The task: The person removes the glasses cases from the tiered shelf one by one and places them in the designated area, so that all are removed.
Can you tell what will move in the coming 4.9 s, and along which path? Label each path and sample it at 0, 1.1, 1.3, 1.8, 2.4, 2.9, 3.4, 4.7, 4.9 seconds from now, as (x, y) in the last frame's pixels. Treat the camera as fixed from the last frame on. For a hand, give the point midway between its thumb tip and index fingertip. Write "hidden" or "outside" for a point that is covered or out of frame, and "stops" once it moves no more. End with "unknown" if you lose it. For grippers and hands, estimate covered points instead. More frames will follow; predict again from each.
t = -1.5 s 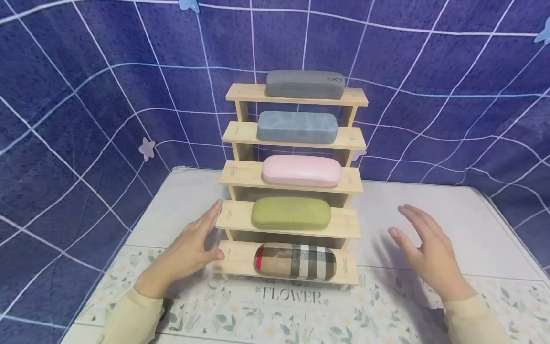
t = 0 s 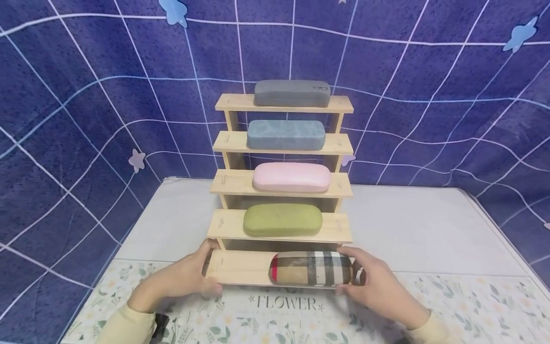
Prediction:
plaid glasses case: (310, 269) (348, 266) (360, 268) (389, 271) (402, 289) (402, 290) stops
olive green glasses case: (283, 220) (283, 220) (283, 220) (283, 220) (283, 220) (283, 220) (283, 220) (308, 225) (321, 223)
right hand: (332, 268) (362, 266) (372, 268) (400, 274) (417, 288) (411, 279) (356, 228) (321, 228) (334, 225)

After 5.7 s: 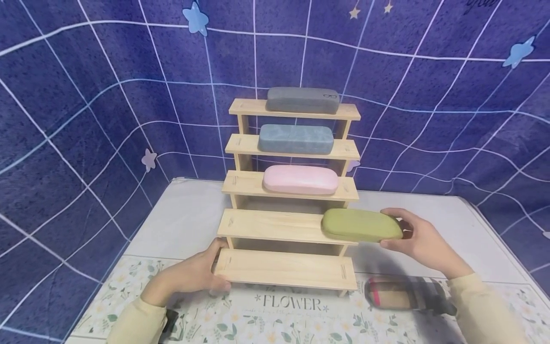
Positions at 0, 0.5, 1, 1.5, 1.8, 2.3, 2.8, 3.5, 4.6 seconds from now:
olive green glasses case: (362, 226) (391, 231) (399, 258) (395, 262) (394, 263) (394, 263) (393, 274) stops
pink glasses case: (301, 180) (301, 180) (301, 180) (301, 180) (301, 180) (301, 180) (301, 180) (298, 177) (345, 190)
right hand: (375, 227) (403, 234) (409, 257) (405, 259) (410, 261) (408, 257) (364, 192) (312, 180) (357, 191)

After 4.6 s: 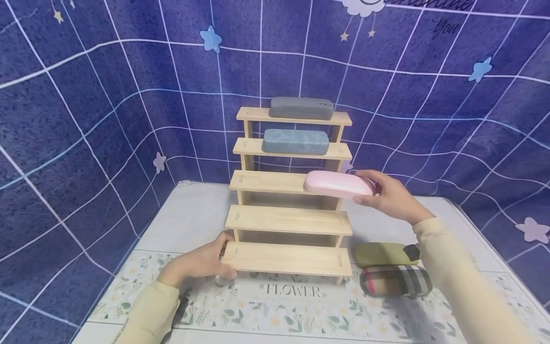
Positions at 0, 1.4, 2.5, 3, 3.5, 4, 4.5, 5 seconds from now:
pink glasses case: (339, 184) (381, 231) stops
light blue glasses case: (296, 142) (296, 142) (296, 142) (296, 142) (296, 143) (296, 143) (301, 143) (313, 144)
right hand: (350, 186) (388, 234) (372, 206) (345, 157) (314, 136) (310, 141) (315, 142) (327, 141)

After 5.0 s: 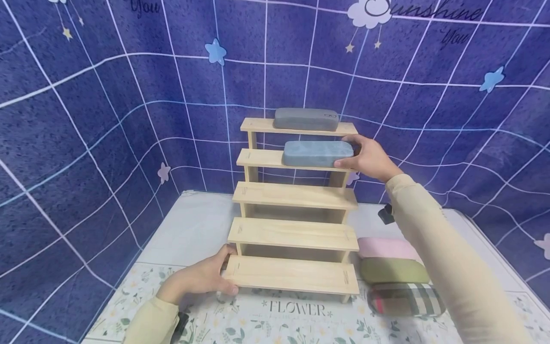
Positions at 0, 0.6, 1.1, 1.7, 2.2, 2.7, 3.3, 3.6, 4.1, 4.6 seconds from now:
light blue glasses case: (318, 154) (340, 154) (354, 159) (376, 162) (391, 167) (395, 187) (386, 213) (383, 223) stops
right hand: (332, 151) (355, 154) (369, 160) (392, 165) (406, 171) (410, 189) (398, 213) (395, 221) (394, 227) (397, 209)

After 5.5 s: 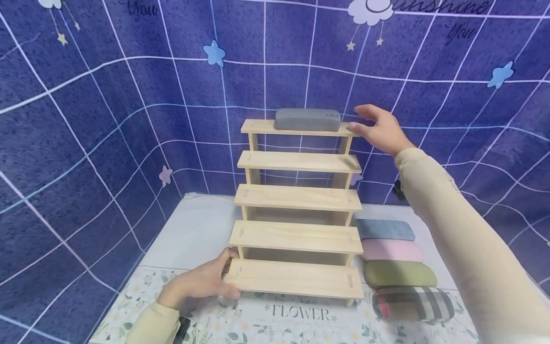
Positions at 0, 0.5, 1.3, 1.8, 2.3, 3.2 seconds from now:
dark gray glasses case: (308, 119) (308, 120) (323, 121) (343, 123) (368, 125) (389, 165)
right hand: (345, 117) (321, 119) (338, 121) (362, 125) (383, 125) (401, 169)

